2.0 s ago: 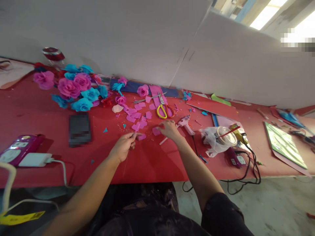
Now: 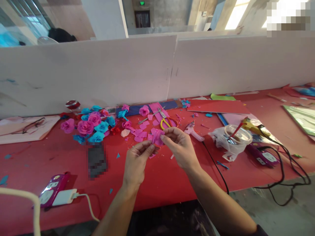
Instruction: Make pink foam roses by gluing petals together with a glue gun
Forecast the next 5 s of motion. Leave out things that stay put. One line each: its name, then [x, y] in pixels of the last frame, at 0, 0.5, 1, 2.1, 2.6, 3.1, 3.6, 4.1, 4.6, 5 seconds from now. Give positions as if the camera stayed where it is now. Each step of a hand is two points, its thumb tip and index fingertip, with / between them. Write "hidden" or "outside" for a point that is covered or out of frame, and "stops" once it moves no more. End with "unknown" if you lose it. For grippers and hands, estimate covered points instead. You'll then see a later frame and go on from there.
thin stem with pink bud: [151, 145] [154, 145] [156, 146] [153, 150] [155, 152] [156, 154] stops
pink foam petal: [157, 136] [162, 137] [162, 139] [154, 135] [154, 137] [154, 141] [152, 141] [149, 141] [148, 141] [146, 142]
left hand: [156, 145]/[154, 143] [158, 147]/[157, 145] [158, 143]/[157, 142] [153, 141]/[143, 135] [155, 144]/[147, 134] [157, 148]/[146, 137] [156, 148]/[151, 142] [155, 149]/[148, 135] [153, 149]/[144, 136] [153, 147]/[145, 136]
right hand: [162, 136]/[163, 135] [160, 139]/[161, 141] [160, 140]/[162, 143] [155, 156]/[156, 151] [158, 156]/[156, 156] [158, 159]/[155, 159] [158, 160]/[154, 160] [157, 160]/[153, 161] [157, 159]/[152, 161] [159, 158]/[155, 158]

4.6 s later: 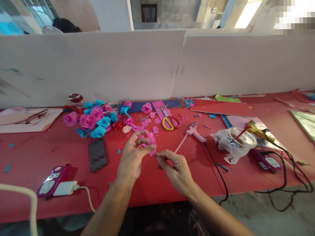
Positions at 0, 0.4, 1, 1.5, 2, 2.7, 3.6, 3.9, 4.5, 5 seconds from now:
thin stem with pink bud: [156, 153] [156, 152] [156, 149] [155, 152] [154, 153] [154, 150] [150, 157] [152, 156] [152, 159] [152, 159]
pink foam petal: [151, 138] [150, 140] [151, 141] [151, 142] [151, 142] [150, 142] [146, 144] [148, 141] [148, 145] [147, 146]
left hand: [155, 146]/[146, 133] [155, 145]/[148, 133] [156, 149]/[148, 133] [156, 151]/[148, 135] [154, 149]/[147, 136] [154, 149]/[142, 139] [156, 151]/[147, 146] [155, 150]/[150, 135] [154, 153]/[143, 143] [154, 154]/[149, 141]
right hand: [159, 158]/[154, 158] [161, 157]/[157, 156] [160, 151]/[157, 152] [160, 149]/[158, 152] [160, 147]/[159, 150] [158, 147]/[157, 148] [154, 162]/[150, 163] [156, 161]/[152, 162] [153, 166]/[151, 167] [153, 166]/[152, 169]

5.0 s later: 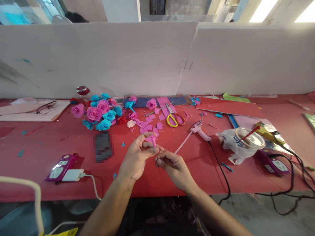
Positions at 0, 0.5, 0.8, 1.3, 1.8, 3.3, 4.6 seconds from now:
thin stem with pink bud: [157, 153] [159, 150] [157, 151] [154, 150] [137, 145] [132, 143] [140, 151]
pink foam petal: [153, 140] [158, 136] [157, 137] [155, 136] [139, 134] [131, 131] [131, 137]
pink foam petal: hidden hidden hidden hidden hidden [148, 127] [154, 140]
left hand: [160, 148]/[154, 136] [161, 145]/[155, 134] [160, 145]/[151, 135] [156, 147]/[156, 148] [139, 146]/[136, 150] [131, 141]/[134, 145] [155, 146]/[153, 144]
right hand: [158, 160]/[156, 162] [160, 155]/[159, 158] [158, 157]/[158, 160] [156, 155]/[154, 160] [163, 143]/[160, 143] [145, 125]/[144, 124] [156, 145]/[157, 144]

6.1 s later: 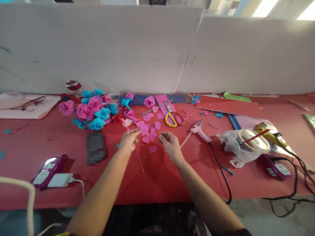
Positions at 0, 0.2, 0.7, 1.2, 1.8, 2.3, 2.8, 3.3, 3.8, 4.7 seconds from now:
pink hot glue gun: [197, 128] [197, 128] [197, 128] [197, 128] [197, 128] [197, 128] [198, 129] [206, 141] [187, 161] [184, 159]
thin stem with pink bud: [134, 143] [135, 143] [125, 139] [124, 138] [130, 141] [135, 142] [155, 150] [154, 153] stops
pink foam petal: [125, 124] [128, 124] [114, 119] [114, 119] [121, 124] [130, 126] hidden hidden hidden hidden
pink foam petal: hidden hidden hidden hidden hidden [150, 136] [168, 150] [167, 152] stops
left hand: [145, 132]/[141, 131] [148, 134]/[145, 133] [136, 128]/[133, 128] [133, 127]/[131, 125] [136, 129]/[138, 128] [147, 135]/[146, 134] [168, 148]/[166, 145] [166, 149]/[165, 148] [166, 149]/[165, 148] [164, 153]/[165, 148]
right hand: [158, 136]/[159, 135] [153, 134]/[155, 130] [151, 124]/[149, 124] [151, 120]/[149, 119] [152, 116]/[150, 117] [152, 132]/[152, 132] [198, 138]/[197, 133] [203, 147]/[203, 144] [189, 169]/[188, 174] [185, 165]/[188, 173]

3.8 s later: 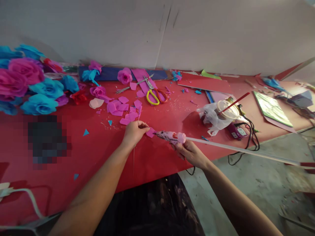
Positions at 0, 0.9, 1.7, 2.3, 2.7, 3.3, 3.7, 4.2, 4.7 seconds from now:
pink hot glue gun: [172, 137] [170, 135] [176, 130] [176, 107] stops
thin stem with pink bud: [136, 134] [136, 134] [136, 135] [113, 128] [113, 137] [113, 120] [125, 116] stops
pink foam petal: [151, 132] [151, 132] [152, 133] [136, 131] [129, 135] [132, 109] [135, 106] stops
left hand: [149, 128]/[148, 128] [147, 133]/[148, 128] [147, 134]/[148, 128] [132, 132]/[125, 126] [123, 144]/[117, 135] [119, 118]/[125, 130] [128, 114]/[134, 123] [129, 114]/[133, 127] [127, 116]/[134, 118]
right hand: [176, 144]/[174, 149] [172, 140]/[174, 148] [178, 135]/[181, 143] [172, 111]/[171, 103] [125, 138]/[122, 143] [143, 100]/[141, 100] [144, 98]/[141, 99] [143, 96]/[140, 100] [141, 101]/[142, 98]

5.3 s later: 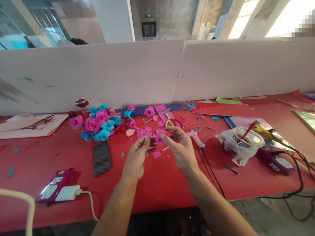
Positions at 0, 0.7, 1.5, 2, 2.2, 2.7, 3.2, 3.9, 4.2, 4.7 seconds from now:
thin stem with pink bud: [152, 140] [155, 145] [156, 148] [153, 148] [154, 149] [156, 149] [154, 149] [153, 156] [154, 158] [152, 161]
pink foam petal: [161, 136] [161, 141] [154, 139] [152, 139] [153, 139] [154, 141] [152, 141] [147, 145] [149, 147] [148, 150]
left hand: [153, 138]/[155, 140] [157, 146]/[158, 144] [155, 143]/[153, 139] [152, 144]/[144, 136] [152, 144]/[144, 134] [153, 145]/[142, 135] [151, 145]/[140, 141] [151, 149]/[138, 145] [153, 153]/[145, 142] [155, 157]/[140, 145]
right hand: [162, 135]/[165, 130] [161, 140]/[162, 129] [158, 153]/[156, 149] [156, 155]/[154, 151] [157, 155]/[155, 151] [159, 154]/[158, 150] [157, 147]/[157, 148] [156, 161]/[155, 160] [154, 163]/[153, 164] [153, 165]/[151, 166]

